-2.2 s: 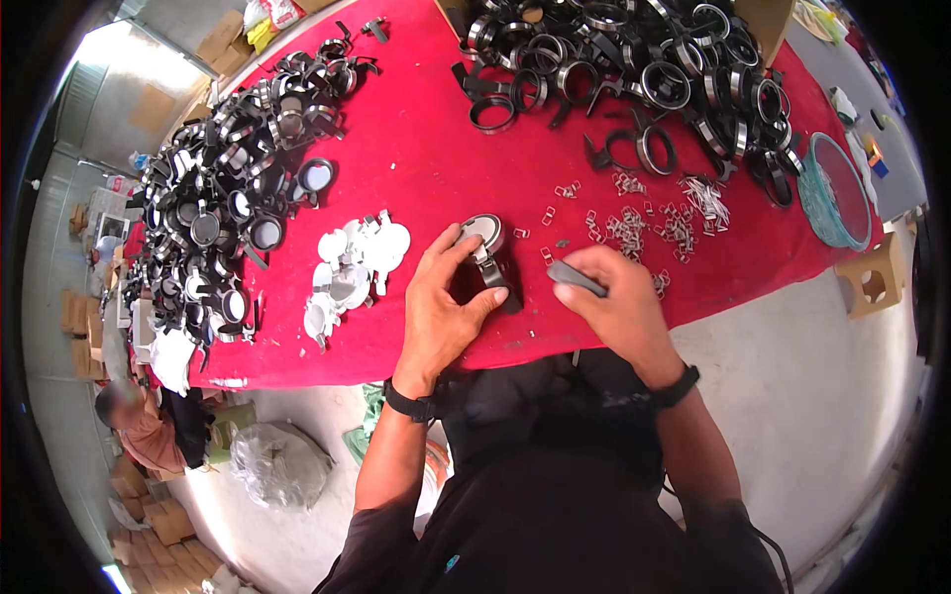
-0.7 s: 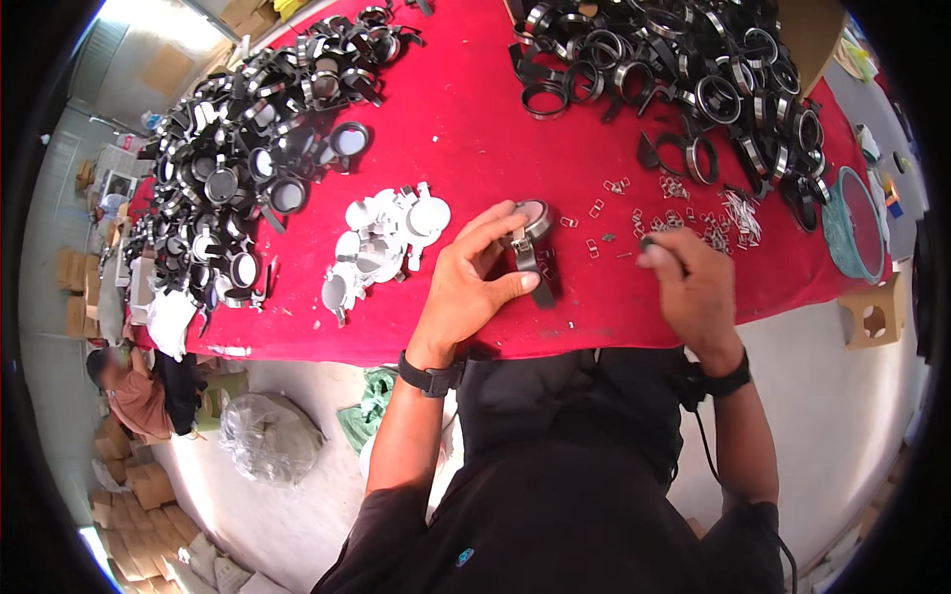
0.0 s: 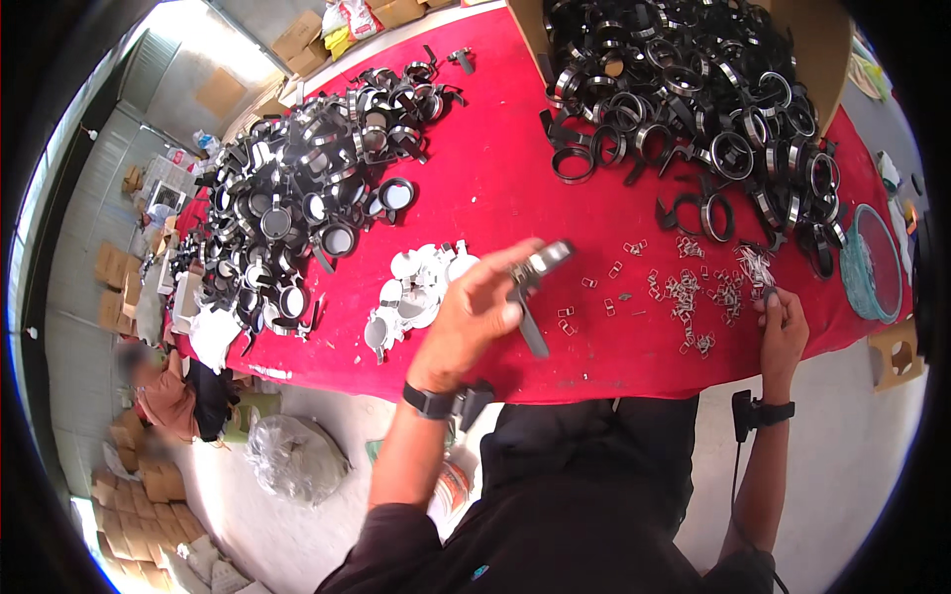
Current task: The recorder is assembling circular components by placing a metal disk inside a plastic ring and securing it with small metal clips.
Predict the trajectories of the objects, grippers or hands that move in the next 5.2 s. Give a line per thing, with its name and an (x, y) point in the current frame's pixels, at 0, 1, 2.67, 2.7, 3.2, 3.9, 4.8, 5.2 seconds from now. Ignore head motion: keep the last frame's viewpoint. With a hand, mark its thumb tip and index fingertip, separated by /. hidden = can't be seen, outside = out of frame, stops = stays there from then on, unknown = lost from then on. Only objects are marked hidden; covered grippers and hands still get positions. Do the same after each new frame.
black handled ring with steel band: (574, 163) (573, 142) (556, 285) (553, 285) stops
metal disk with hinge tab: hidden hidden hidden hidden hidden (455, 266) (557, 312) (550, 278)
left hand: (522, 312)/(525, 245) (560, 156)/(551, 145) (469, 282)/(445, 264) (469, 281)/(446, 262) (450, 262)/(435, 261) (456, 269)/(451, 244) (550, 317)/(540, 308) (535, 308)/(520, 272)
right hand: (770, 295)/(765, 292) (767, 298)/(796, 273) (558, 334)/(573, 320) (557, 334)/(572, 318) (552, 339)/(565, 321) (561, 342)/(574, 324) (580, 322)/(584, 307) (574, 281)/(578, 268)

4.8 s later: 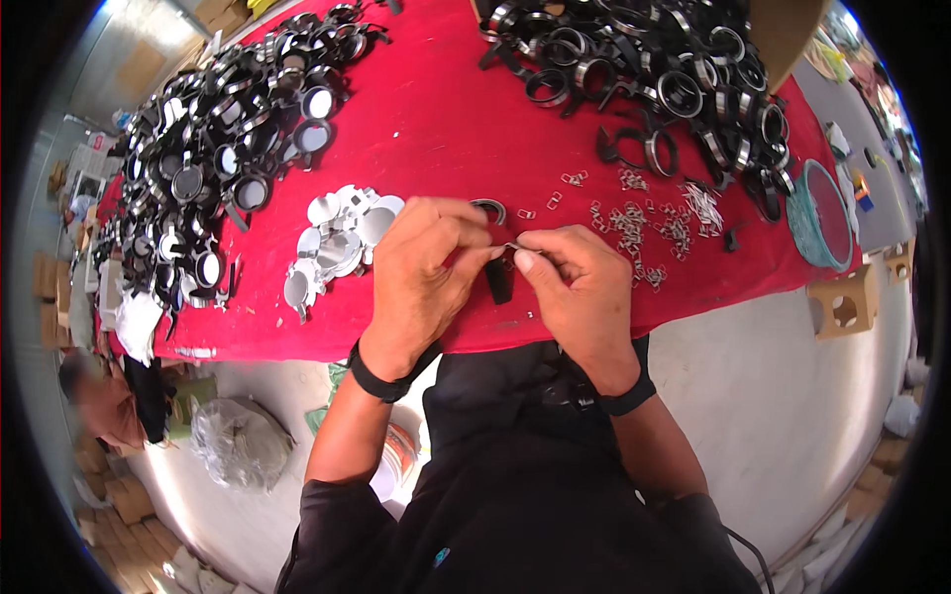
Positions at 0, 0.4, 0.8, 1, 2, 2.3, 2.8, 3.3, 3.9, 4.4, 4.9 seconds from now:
black handled ring with steel band: (487, 218) (481, 223) (483, 225) (486, 227) (489, 226) (503, 239) (501, 249) (499, 251) (503, 251) (505, 258) (507, 259)
metal disk with hinge tab: (496, 245) (485, 211) (486, 215) (489, 216) (490, 222) (504, 239) (501, 251) (499, 253) (504, 258) (508, 269) (508, 272)
left hand: (488, 251)/(477, 241) (467, 246)/(448, 209) (487, 244)/(465, 209) (488, 245)/(465, 211) (484, 249)/(479, 217) (496, 274)/(495, 234) (481, 242)/(489, 238) (482, 244)/(490, 239) (494, 251)/(490, 236) (495, 262)/(490, 236) (499, 266)/(491, 238)
right hand: (522, 255)/(526, 239) (511, 213)/(515, 199) (503, 233)/(505, 225) (507, 238)/(507, 227) (501, 250)/(506, 244) (524, 230)/(511, 220) (516, 242)/(512, 223) (520, 244)/(510, 220) (519, 243)/(511, 220) (524, 249)/(510, 218) (518, 256)/(511, 226)

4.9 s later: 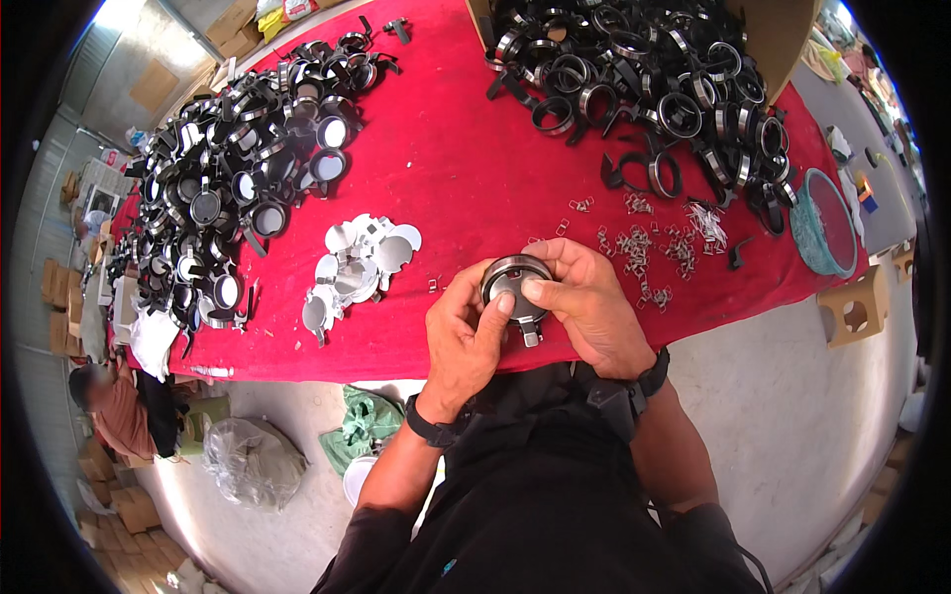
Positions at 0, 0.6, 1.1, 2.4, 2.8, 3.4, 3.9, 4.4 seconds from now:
black handled ring with steel band: (517, 285) (517, 277) (521, 264) (486, 254) (472, 250) stops
metal disk with hinge tab: (519, 297) (518, 280) (518, 278) (486, 254) (470, 246) stops
left hand: (510, 291)/(502, 265) (503, 271)/(516, 265) (503, 273)/(504, 243) (466, 269)/(468, 245) (441, 269)/(434, 243) (443, 249)/(460, 240) (440, 242)/(458, 240) (451, 251)/(454, 252)
right hand: (528, 283)/(520, 253) (550, 256)/(526, 241) (536, 292)/(531, 245) (505, 242)/(504, 227) (481, 233)/(488, 228) (486, 232)/(490, 228) (483, 237)/(484, 230) (483, 238)/(482, 236)

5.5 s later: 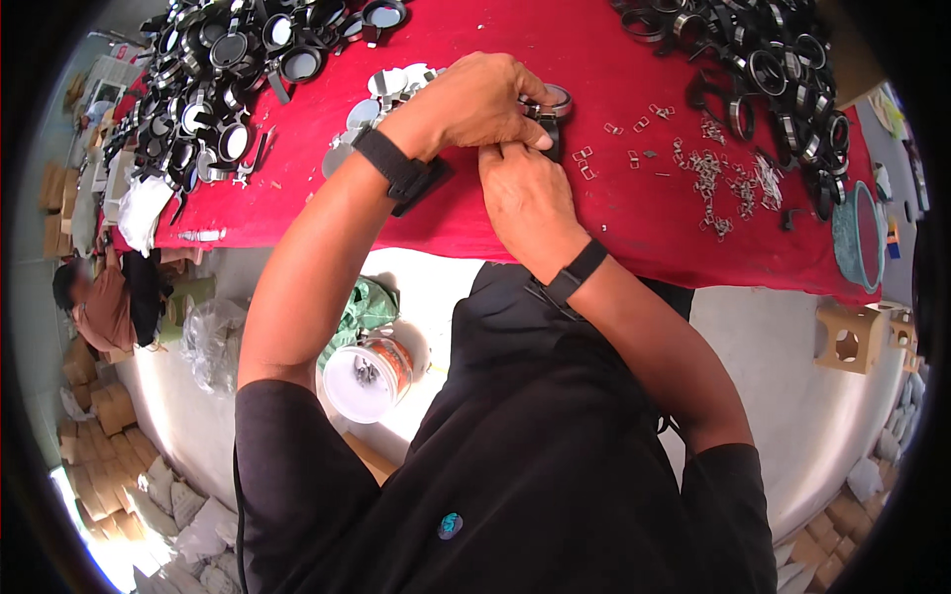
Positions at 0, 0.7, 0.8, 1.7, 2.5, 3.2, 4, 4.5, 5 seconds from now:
thin metal hinge pin: hidden hidden hidden hidden hidden hidden (657, 177) (658, 169) (551, 126)
left hand: (539, 148)/(541, 103) (543, 148)/(552, 103) (544, 147)/(553, 101) (546, 122)/(553, 101) (532, 116)/(543, 98) (519, 127)/(531, 101) (514, 127)/(530, 102) (519, 131)/(534, 107) (524, 126)/(537, 106)
right hand: (494, 169)/(500, 159) (580, 147)/(568, 132) (581, 139)/(564, 118) (562, 119)/(552, 103) (581, 123)/(575, 97) (735, 220)/(741, 199) (670, 180)/(671, 172) (668, 176)/(670, 168) (563, 133)/(553, 121)

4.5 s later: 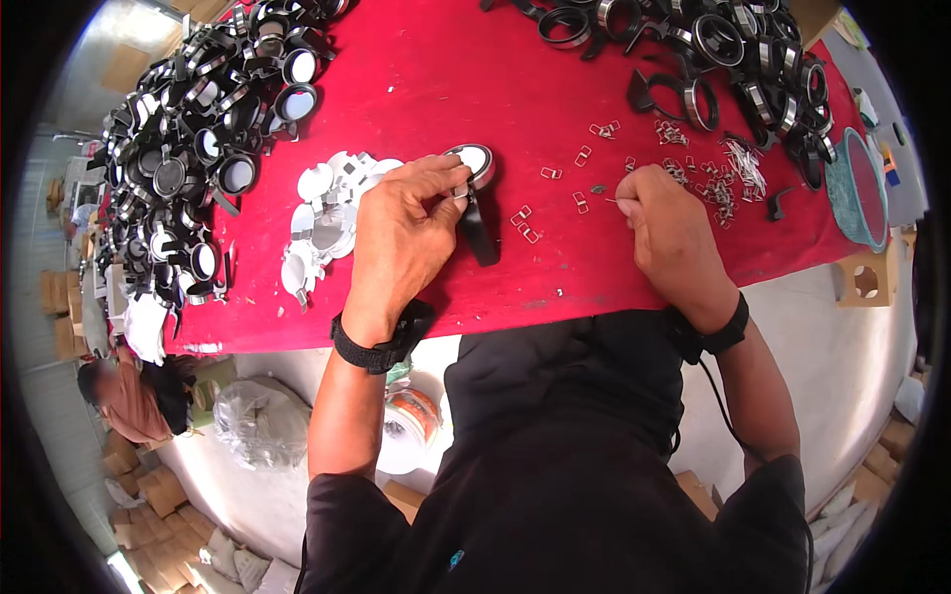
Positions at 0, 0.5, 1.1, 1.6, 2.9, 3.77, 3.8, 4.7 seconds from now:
thin metal hinge pin: (612, 200) (484, 187) (480, 188) (478, 189) (476, 192) hidden hidden hidden
right hand: (625, 205)/(625, 197) (498, 191)/(485, 180) (493, 189)/(479, 181) (492, 189)/(479, 180) (495, 194)/(492, 179) (470, 182)/(475, 190) (470, 182)/(474, 190) (486, 203)/(483, 189)

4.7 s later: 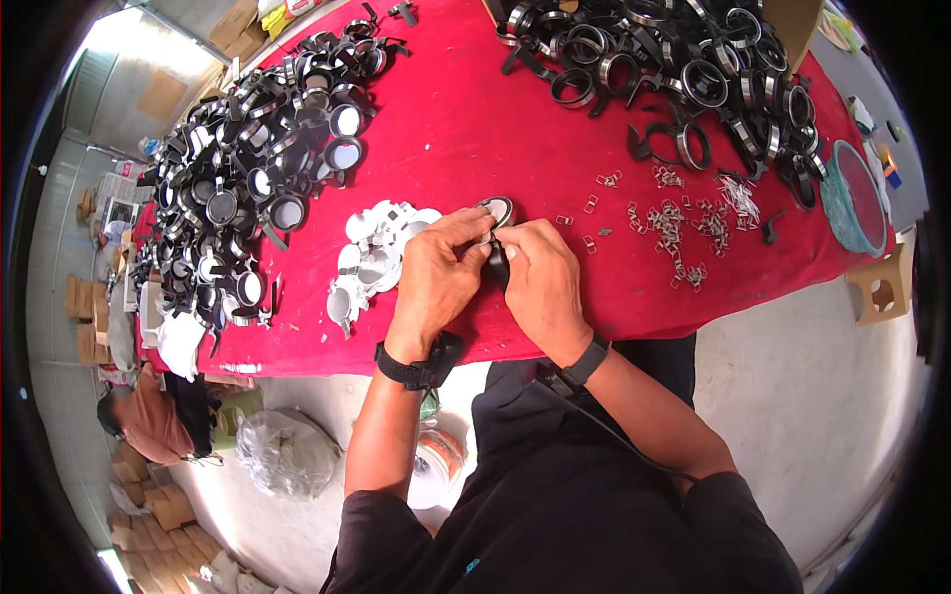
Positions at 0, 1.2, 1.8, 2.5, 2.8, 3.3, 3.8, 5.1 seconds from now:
black handled ring with steel band: (496, 214) (500, 213) (502, 214) (501, 218) (507, 218) (507, 220) (508, 222) (305, 114)
small dark gray tool: (770, 230) (770, 230) (770, 230) (767, 230) (728, 204) (531, 220) (528, 235) (611, 245)
left hand: (479, 249)/(489, 218) (487, 246)/(493, 217) (491, 241)/(495, 215) (509, 280)/(496, 214) (519, 288)/(505, 210) (529, 268)/(513, 211) (528, 260)/(515, 213) (318, 121)/(299, 113)
right hand: (510, 247)/(508, 235) (512, 236)/(513, 233) (560, 229)/(549, 204) (764, 207)/(787, 199) (726, 218)/(727, 193) (528, 244)/(539, 221) (524, 252)/(534, 234) (615, 254)/(612, 244)

